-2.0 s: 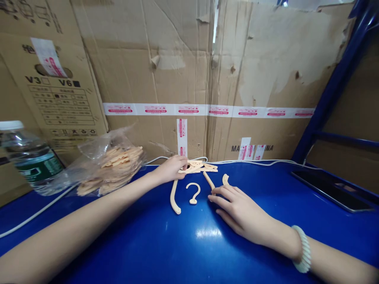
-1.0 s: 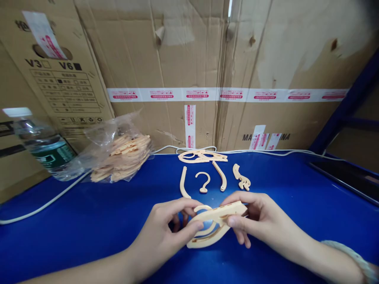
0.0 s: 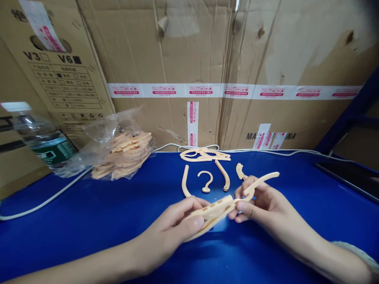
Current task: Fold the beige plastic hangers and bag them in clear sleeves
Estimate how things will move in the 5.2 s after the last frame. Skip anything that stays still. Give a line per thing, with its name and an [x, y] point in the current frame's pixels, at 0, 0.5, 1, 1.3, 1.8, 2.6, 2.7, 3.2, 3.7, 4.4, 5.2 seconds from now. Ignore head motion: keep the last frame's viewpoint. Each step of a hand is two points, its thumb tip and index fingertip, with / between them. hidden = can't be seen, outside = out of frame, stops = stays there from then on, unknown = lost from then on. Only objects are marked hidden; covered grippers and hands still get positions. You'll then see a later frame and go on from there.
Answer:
beige folding hanger: [210, 216] [204, 236] [201, 244] [202, 246] [197, 253] [189, 230] [190, 230] [193, 226] [202, 217] [204, 215] [190, 207]
beige hanger end piece: [258, 184] [253, 197] [248, 209] [253, 223] [266, 250] [240, 177] [241, 178] [240, 176] stops
beige hanger arm: hidden hidden hidden hidden hidden hidden hidden hidden hidden [242, 206] [227, 173]
left hand: [209, 214]/[210, 224] [221, 227]/[211, 219] [217, 216]/[208, 239] [216, 216]/[202, 240] [215, 219]/[199, 240] [206, 198]/[207, 199] [206, 198]/[207, 197] [204, 197]/[207, 192] [212, 202]/[211, 199] [209, 200]/[206, 218] [197, 187]/[193, 209]
right hand: [235, 202]/[242, 198] [226, 210]/[228, 213] [225, 213]/[217, 219] [233, 221]/[214, 226] [243, 241]/[214, 230] [250, 171]/[244, 161] [249, 173]/[243, 166] [238, 198]/[226, 191] [223, 241]/[211, 239] [229, 217]/[229, 230] [241, 185]/[230, 189]

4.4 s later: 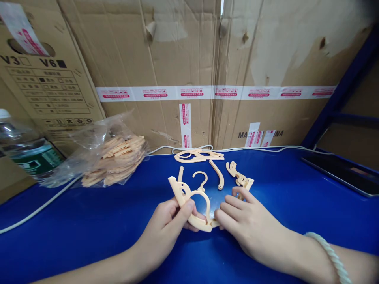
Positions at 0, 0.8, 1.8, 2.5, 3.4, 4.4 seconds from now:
beige folding hanger: [198, 215] [185, 208] [185, 204] [187, 200] [199, 213] [172, 226]
beige hanger arm: [234, 204] [220, 173] [212, 173] stops
beige hanger end piece: hidden hidden hidden hidden [234, 230] [239, 172]
beige hanger hook: [203, 201] [197, 202] [197, 199] [210, 220] [187, 243] [179, 231]
left hand: [203, 200]/[201, 218] [190, 188]/[187, 210] [192, 190]/[191, 206] [191, 197]/[195, 191] [194, 211]/[203, 199] [189, 192]/[189, 205]
right hand: [223, 214]/[224, 227] [234, 183]/[223, 187] [227, 196]/[212, 193] [229, 221]/[208, 213] [215, 210]/[215, 219] [243, 173]/[234, 171]

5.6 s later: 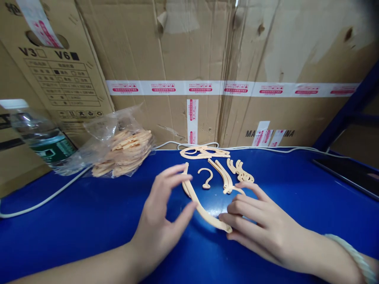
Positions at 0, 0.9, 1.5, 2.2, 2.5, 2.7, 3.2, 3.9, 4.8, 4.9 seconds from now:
beige folding hanger: [203, 211] [177, 213] [180, 179] [177, 175] [179, 172] [181, 169] [183, 168] [180, 169] stops
beige hanger hook: [238, 201] [235, 232] [239, 186] [202, 179] [205, 175] stops
left hand: [194, 201]/[194, 182] [211, 239]/[210, 245] [181, 196]/[187, 196] [187, 199]/[189, 195] [186, 191]/[187, 192] [186, 188]/[187, 190] [186, 191]/[191, 192] [194, 220]/[210, 197] [190, 213]/[206, 209] [189, 209]/[203, 205]
right hand: [232, 230]/[222, 224] [227, 248]/[223, 238] [233, 194]/[228, 190] [208, 184]/[201, 177] [240, 182]/[231, 170] [244, 184]/[231, 174] [245, 183]/[236, 177] [232, 194]/[218, 189] [242, 166]/[230, 165] [239, 159]/[231, 158]

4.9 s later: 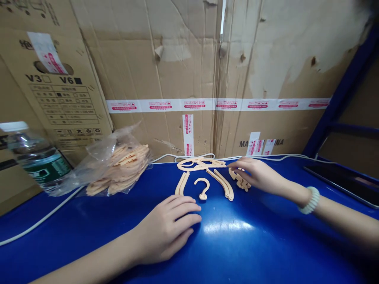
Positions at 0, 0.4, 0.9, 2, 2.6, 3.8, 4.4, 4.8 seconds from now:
beige folding hanger: [209, 163] [208, 163] [204, 160] [205, 226] [208, 224] [202, 264] [201, 280] [197, 274]
beige hanger end piece: hidden hidden hidden hidden hidden [255, 218] [266, 252] outside
left hand: [187, 225]/[201, 221] [183, 207]/[192, 200] [181, 203]/[189, 200] [203, 225]/[204, 221] [200, 213]/[198, 221] [220, 238]/[209, 237] [212, 238]/[206, 263] [216, 233]/[208, 262]
right hand: [234, 170]/[226, 169] [215, 165]/[213, 161] [214, 157]/[214, 155] [226, 227]/[218, 218] [227, 211]/[231, 217] [224, 231]/[231, 230] [242, 249]/[221, 250] [246, 249]/[219, 247]

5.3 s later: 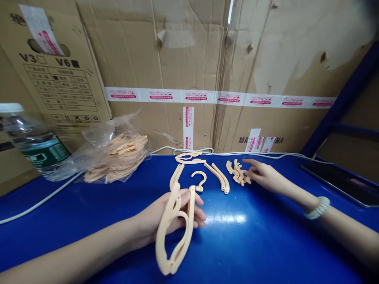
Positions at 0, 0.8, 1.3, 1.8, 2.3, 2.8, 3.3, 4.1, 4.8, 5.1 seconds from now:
beige folding hanger: [176, 227] [187, 219] [199, 215] [198, 214] [187, 207] [187, 207] [188, 202] [197, 205] [196, 207] [199, 222]
beige hanger arm: hidden hidden hidden [233, 200] [221, 175] stops
beige hanger end piece: hidden hidden hidden hidden hidden hidden hidden hidden [238, 223] [239, 241]
beige hanger hook: hidden hidden hidden [205, 204] [199, 199] [199, 200] [201, 197] [210, 222] [186, 242] [183, 243]
left hand: [195, 190]/[201, 205] [182, 184]/[194, 188] [202, 205]/[201, 214] [195, 194]/[194, 213] [190, 191]/[187, 204] [190, 189]/[188, 203] [199, 206]/[196, 204] [196, 210]/[207, 208] [189, 206]/[200, 200] [195, 224]/[200, 220]
right hand: [245, 170]/[240, 163] [215, 252]/[195, 246] [221, 243]/[209, 245] [226, 220]/[226, 234] [239, 182]/[228, 184] [231, 188]/[225, 186] [228, 208]/[210, 194] [228, 231]/[211, 202] [221, 205]/[217, 207] [214, 221]/[215, 234]

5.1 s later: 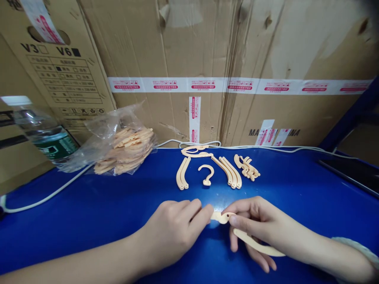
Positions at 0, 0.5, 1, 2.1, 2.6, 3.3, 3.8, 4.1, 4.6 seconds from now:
beige folding hanger: [207, 216] [208, 219] [177, 226] [200, 218] [202, 217] [177, 209] [170, 175] [174, 175] [179, 172]
beige hanger end piece: [252, 239] [246, 239] [257, 167] [247, 165] [247, 165] [247, 165] [247, 165] hidden hidden
beige hanger hook: [191, 237] [186, 239] [182, 241] [221, 204] [239, 226] [246, 208] [238, 188] [224, 177] [207, 172]
left hand: [203, 219]/[207, 215] [210, 223]/[203, 224] [203, 197]/[200, 212] [202, 189]/[194, 188] [223, 252]/[219, 240] [203, 231]/[205, 240] [169, 191]/[179, 185] [173, 189]/[178, 186] [181, 192]/[185, 189]
right hand: [223, 216]/[224, 229] [220, 226]/[245, 249] [259, 173]/[251, 170] [229, 246]/[217, 229] [227, 255]/[229, 244] [233, 224]/[239, 225] [234, 202]/[231, 201] [222, 190]/[217, 190] [206, 168]/[201, 166]

